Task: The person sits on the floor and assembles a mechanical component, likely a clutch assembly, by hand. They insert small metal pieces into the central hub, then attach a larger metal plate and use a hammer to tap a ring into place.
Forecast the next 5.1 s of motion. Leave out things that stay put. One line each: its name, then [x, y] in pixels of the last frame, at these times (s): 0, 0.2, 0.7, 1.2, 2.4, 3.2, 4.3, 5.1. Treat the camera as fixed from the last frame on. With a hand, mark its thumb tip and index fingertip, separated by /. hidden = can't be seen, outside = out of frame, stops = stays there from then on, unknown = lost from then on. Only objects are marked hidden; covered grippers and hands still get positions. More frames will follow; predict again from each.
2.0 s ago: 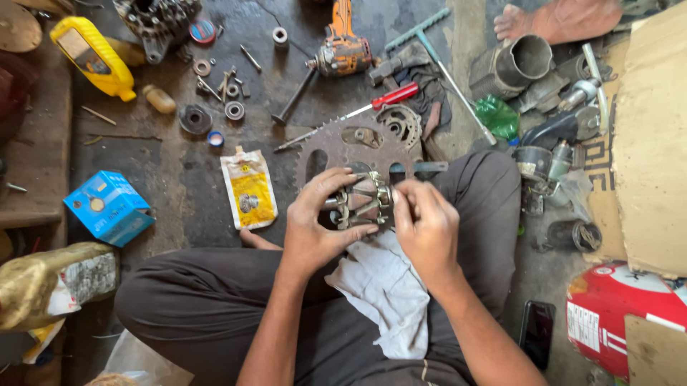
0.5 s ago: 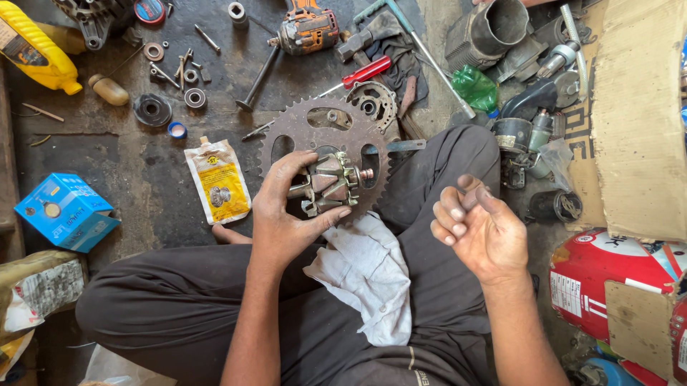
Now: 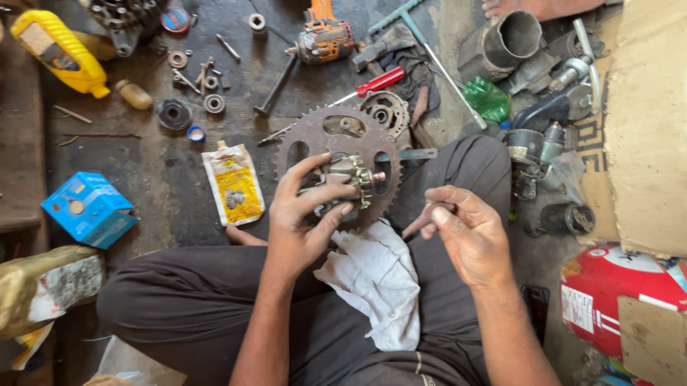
small brown sandpaper strip: [423, 220] [379, 210] [363, 208] [366, 217] [359, 212] [389, 171] [393, 182] [389, 196]
left hand: [349, 210]/[346, 187] [343, 212]/[349, 195] [346, 215]/[344, 199] [351, 223]/[340, 197] [352, 224]/[348, 201] [354, 215]/[330, 160] [352, 217]/[333, 161] [344, 235]/[338, 164]
right hand: [440, 213]/[431, 195] [401, 207]/[402, 188] [371, 213]/[371, 189] [372, 232]/[373, 224] [364, 223]/[368, 203] [383, 177]/[387, 171] [385, 183]/[390, 182] [378, 207]/[384, 186]

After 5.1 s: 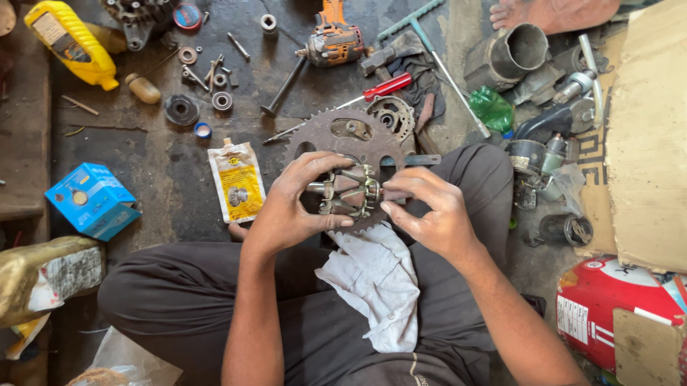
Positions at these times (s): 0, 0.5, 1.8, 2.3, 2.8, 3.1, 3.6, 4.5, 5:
small brown sandpaper strip: [396, 194] [389, 195] [383, 206] [383, 208] [382, 213] [381, 216] [384, 214] [390, 211] [403, 194]
left hand: [350, 231]/[347, 160] [343, 230]/[339, 161] [351, 171]/[345, 156] [347, 170]/[343, 158] [348, 171]/[344, 158] [348, 172]/[344, 158] [348, 172]/[345, 159] [348, 175]/[343, 160] [349, 178]/[335, 162]
right hand: [385, 205]/[392, 184] [383, 207]/[385, 195] [380, 214]/[384, 201] [385, 210]/[388, 200] [384, 215]/[383, 205] [381, 207]/[380, 200] [382, 210]/[383, 204] [381, 220]/[389, 199] [397, 199]/[399, 185]

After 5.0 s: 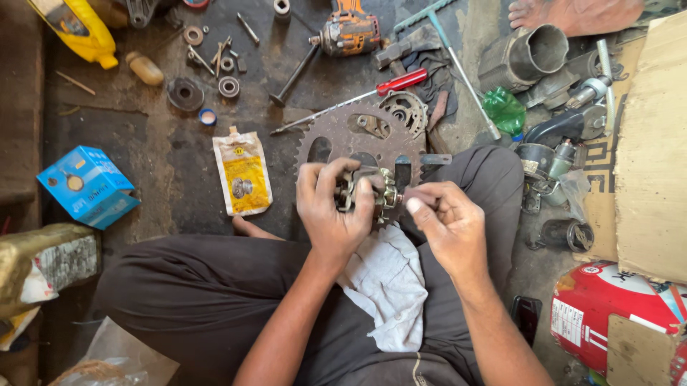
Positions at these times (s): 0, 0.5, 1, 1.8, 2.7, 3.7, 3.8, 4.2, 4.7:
left hand: [367, 181]/[354, 164] [385, 229]/[356, 164] [384, 230]/[360, 167] [387, 225]/[358, 167] [385, 225]/[359, 170] [380, 229]/[366, 178] stops
right hand: [413, 203]/[415, 189] [410, 201]/[412, 187] [408, 201]/[408, 195] [405, 189]/[408, 183] [406, 186]/[409, 182] [416, 205]/[416, 190] [414, 203]/[412, 193] [408, 194]/[414, 190] [408, 193]/[410, 182]

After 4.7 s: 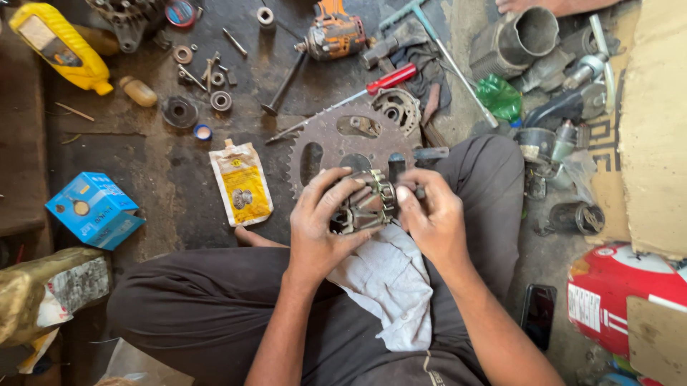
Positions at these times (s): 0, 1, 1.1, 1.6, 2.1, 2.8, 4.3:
metal claw-pole rotor with shaft: [363, 204] [367, 196] [368, 199] [376, 194] [369, 201] [368, 205] [374, 206]
small brown sandpaper strip: [411, 191] [409, 180] [409, 182] [425, 180] [412, 185] [406, 187] [418, 192]
left hand: [376, 229]/[356, 181] [378, 223]/[361, 178] [381, 222]/[364, 177] [387, 225]/[375, 179] [385, 228]/[364, 173] [381, 233]/[364, 177] [370, 226]/[374, 188]
right hand: [401, 190]/[403, 179] [399, 182]/[398, 181] [398, 179]/[397, 182] [424, 183]/[414, 173] [402, 189]/[395, 179] [403, 193]/[395, 189] [421, 197]/[413, 181]

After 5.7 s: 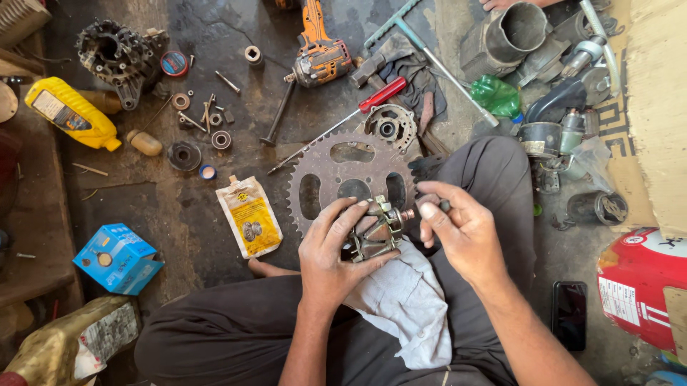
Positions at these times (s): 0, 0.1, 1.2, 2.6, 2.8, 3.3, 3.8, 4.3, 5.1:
metal claw-pole rotor with shaft: [371, 228] [372, 229] [371, 227] [375, 228] [334, 227] [263, 304] [289, 295] [301, 284] [442, 300]
small brown sandpaper strip: [430, 203] [429, 207] [412, 210] [473, 141] [459, 116] stops
vented aluminium housing cover with bearing: [389, 129] [389, 129] [389, 129] [389, 129] [389, 129] [385, 111] [454, 146] [357, 202] [369, 203]
left hand: [394, 255]/[362, 203] [394, 255]/[362, 203] [390, 254]/[361, 205] [396, 247]/[356, 201] [332, 244]/[317, 199] [221, 332]/[271, 269] [255, 318]/[294, 264] [270, 307]/[301, 260] [445, 351]/[420, 276]
right hand: [425, 211]/[419, 195] [421, 213]/[415, 197] [406, 215]/[402, 213] [472, 155]/[487, 121] [459, 157]/[476, 118] [392, 139]/[360, 94] [477, 168]/[451, 93] [351, 242]/[393, 180] [449, 297]/[397, 278]

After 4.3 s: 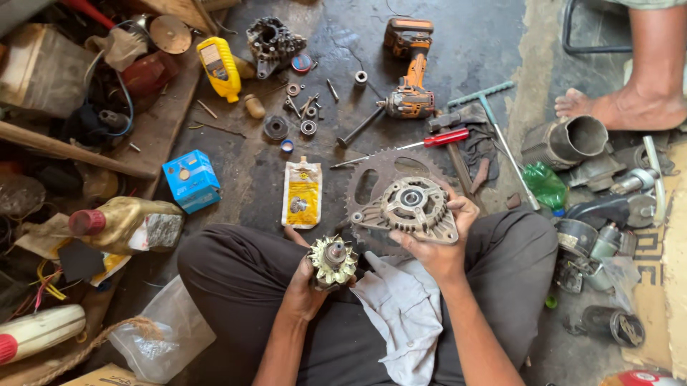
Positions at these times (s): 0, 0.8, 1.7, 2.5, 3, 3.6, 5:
metal claw-pole rotor with shaft: [333, 262] [447, 330] [461, 293] [444, 271] [437, 262] [437, 264] [428, 219]
vented aluminium housing cover with bearing: [411, 211] [415, 224] [389, 214] [415, 238] [405, 246] [404, 249] [420, 222]
left hand: [305, 264]/[339, 246] [435, 370]/[437, 297] [364, 214]/[405, 192] [404, 263]/[427, 220] [386, 230]/[421, 209] [389, 232]/[426, 211] [383, 213]/[390, 150]
right hand: [394, 239]/[448, 205] [455, 332]/[411, 301] [467, 315]/[474, 270] [415, 284]/[458, 247] [411, 273]/[461, 244] [414, 275]/[454, 248] [412, 252]/[438, 211]

